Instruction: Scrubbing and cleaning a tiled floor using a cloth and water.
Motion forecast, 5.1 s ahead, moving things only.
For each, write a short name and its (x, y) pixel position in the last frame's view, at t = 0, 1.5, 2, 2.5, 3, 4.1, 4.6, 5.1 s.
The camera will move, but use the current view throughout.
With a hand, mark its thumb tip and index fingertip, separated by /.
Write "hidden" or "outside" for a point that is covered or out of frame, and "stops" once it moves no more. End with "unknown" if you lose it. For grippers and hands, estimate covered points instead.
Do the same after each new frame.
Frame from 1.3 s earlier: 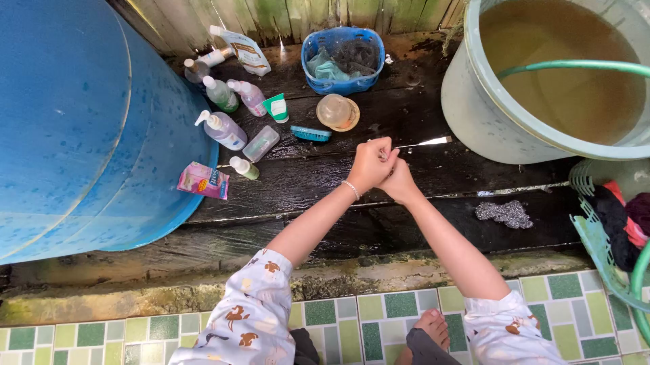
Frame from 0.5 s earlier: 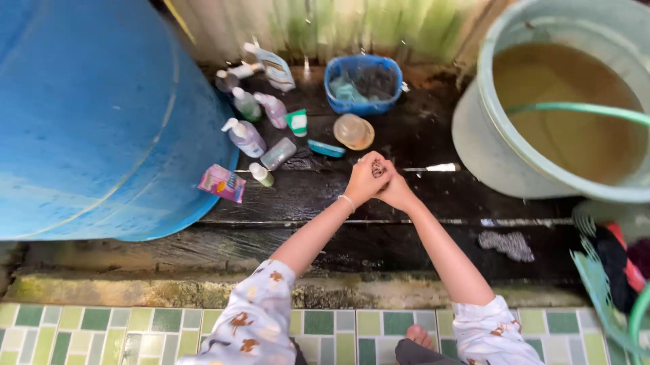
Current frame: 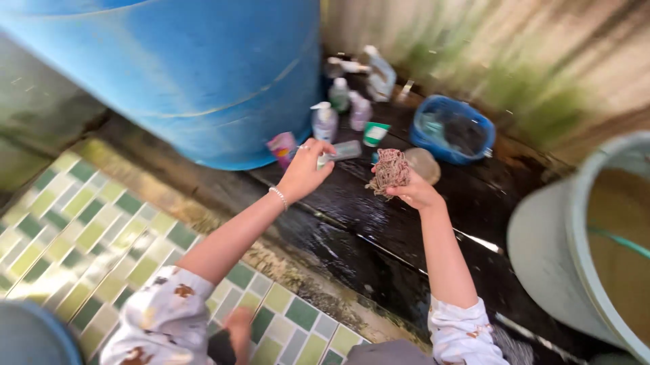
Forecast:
brown stringy cleaning rag: (389, 172) (122, 172) (62, 188) (92, 214) (114, 243) (88, 187) (102, 189) (80, 168)
left hand: (332, 165)/(330, 153) (120, 198)/(121, 196) (4, 231)/(2, 228) (59, 245)/(53, 243) (89, 245)/(83, 237) (53, 221)/(39, 216) (23, 224)/(8, 220) (44, 217)/(29, 209)
right hand: (388, 193)/(380, 163) (127, 166)/(121, 149) (57, 187)/(52, 179) (103, 229)/(89, 208) (125, 247)/(103, 251) (113, 167)/(97, 153) (115, 189)/(97, 185) (83, 165)/(75, 161)

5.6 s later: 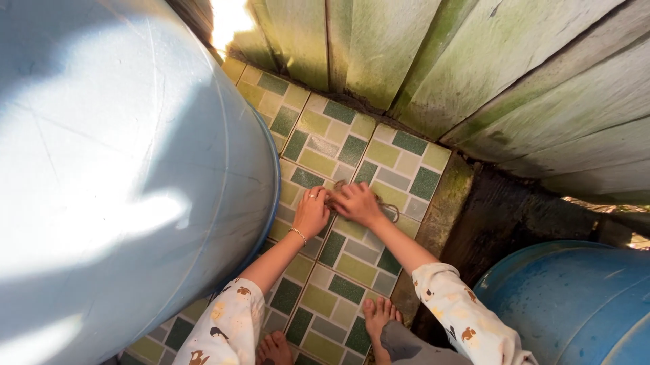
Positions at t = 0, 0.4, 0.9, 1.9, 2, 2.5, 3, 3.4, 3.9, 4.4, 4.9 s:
brown stringy cleaning rag: (339, 196) (410, 146) (342, 151) (352, 209) (361, 192) (425, 171) (347, 193) (312, 136) (291, 132) (296, 151) (310, 103)
left hand: (325, 207)/(329, 194) (330, 190)/(337, 174) (328, 207)/(334, 179) (326, 211)/(333, 180) (325, 211)/(333, 180) (326, 210)/(334, 179) (324, 217)/(314, 187) (310, 209)/(308, 194) (303, 206)/(308, 191) stops
right hand: (335, 204)/(335, 192) (411, 151)/(414, 137) (339, 153)/(334, 131) (355, 212)/(349, 197) (365, 189)/(358, 176) (429, 179)/(439, 166) (347, 204)/(341, 187) (312, 143)/(303, 128) (297, 142)/(276, 124) (303, 163)/(284, 144) (322, 113)/(305, 96)

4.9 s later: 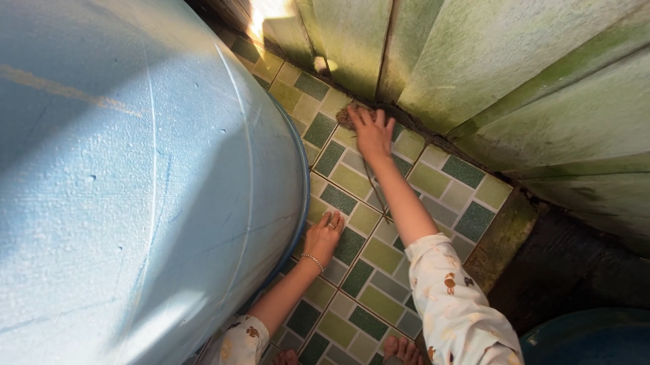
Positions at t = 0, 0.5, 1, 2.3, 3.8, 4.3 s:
brown stringy cleaning rag: (352, 116) (473, 182) (365, 234) (380, 203) (449, 196) (349, 239)
left hand: (332, 232)/(341, 216) (335, 241)/(344, 219) (336, 252)/(344, 228) (330, 237)/(335, 224) stops
right hand: (365, 127)/(347, 106) (474, 196)/(475, 176) (374, 249)/(364, 231) (403, 214)/(374, 193) (448, 213)/(448, 193) (360, 251)/(342, 237)

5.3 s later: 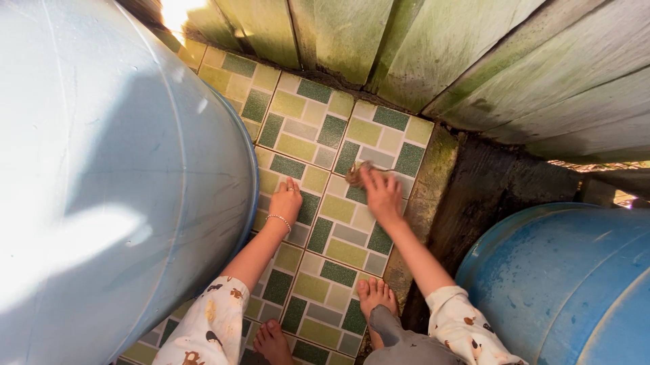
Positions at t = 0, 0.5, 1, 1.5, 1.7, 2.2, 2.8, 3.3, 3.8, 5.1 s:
brown stringy cleaning rag: (360, 175) (401, 137) (310, 180) (383, 126) (368, 160) (288, 149) (277, 178) (331, 110) hidden (316, 151)
left hand: (291, 197)/(292, 181) (290, 198)/(292, 182) (291, 198)/(290, 185) (288, 200)/(290, 182) (291, 202)/(291, 185) (283, 211)/(277, 198) (280, 211)/(279, 206) (279, 214)/(279, 207) (279, 214)/(276, 199) (265, 234)/(261, 210)
right hand: (374, 186)/(362, 167) (405, 152)/(405, 128) (317, 186)/(303, 171) (388, 138)/(387, 119) (371, 177)/(369, 156) (301, 157)/(278, 143) (285, 189)/(267, 180) (336, 121)/(331, 104) (286, 213)/(279, 206) (323, 164)/(318, 146)

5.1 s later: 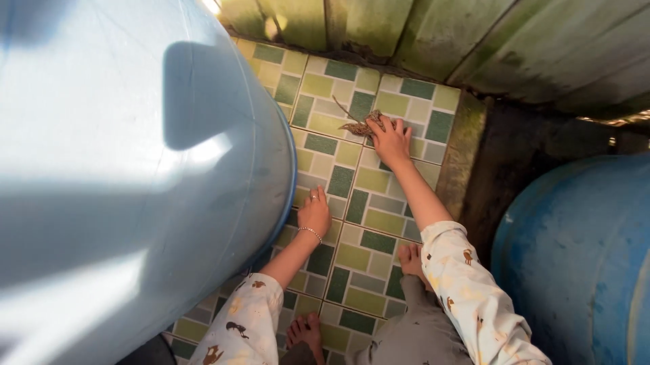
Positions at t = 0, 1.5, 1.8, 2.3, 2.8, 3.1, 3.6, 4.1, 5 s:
brown stringy cleaning rag: (366, 126) (402, 172) (350, 222) (414, 163) (398, 230) (402, 208) (387, 156) (372, 216) (333, 222)
left hand: (324, 209)/(317, 186) (344, 198)/(341, 173) (341, 201)/(340, 177) (342, 207)/(344, 185) (342, 209)/(344, 190) (341, 210)/(345, 191) (329, 214)/(333, 196) (320, 216)/(326, 199) (320, 220)/(326, 204)
right hand: (373, 137)/(368, 120) (399, 173)/(405, 157) (345, 233)/(347, 222) (410, 175)/(404, 161) (396, 242)/(395, 227) (400, 221)/(396, 208) (383, 164)/(389, 140) (377, 223)/(367, 203) (336, 224)/(327, 207)

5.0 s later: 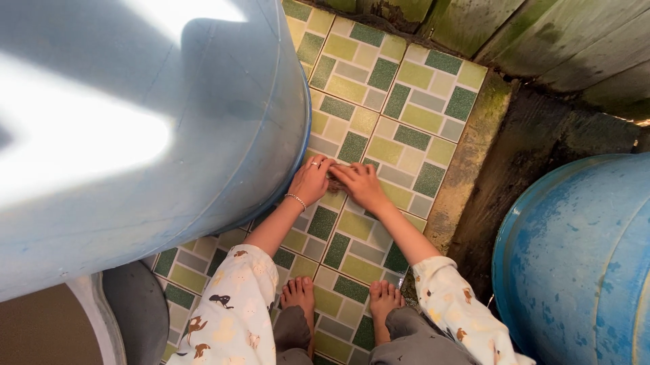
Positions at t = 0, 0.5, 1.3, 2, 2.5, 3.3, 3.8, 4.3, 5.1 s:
brown stringy cleaning rag: (336, 181) (439, 149) (421, 156) (346, 183) (395, 121) (310, 165) (386, 151) (297, 196) (340, 188)
left hand: (324, 177)/(333, 161) (322, 175)/(330, 160) (333, 180)/(339, 164) (336, 177)/(341, 162) (319, 181)/(323, 167) (312, 189)/(318, 182) (315, 188)/(321, 183) (280, 230)/(283, 216) (287, 237)/(295, 225)
right hand: (339, 185)/(333, 166) (439, 154)/(453, 134) (424, 164)/(429, 140) (348, 191)/(343, 173) (396, 128)/(402, 106) (316, 178)/(306, 160) (389, 158)/(393, 136) (307, 201)/(295, 183) (343, 196)/(343, 173)

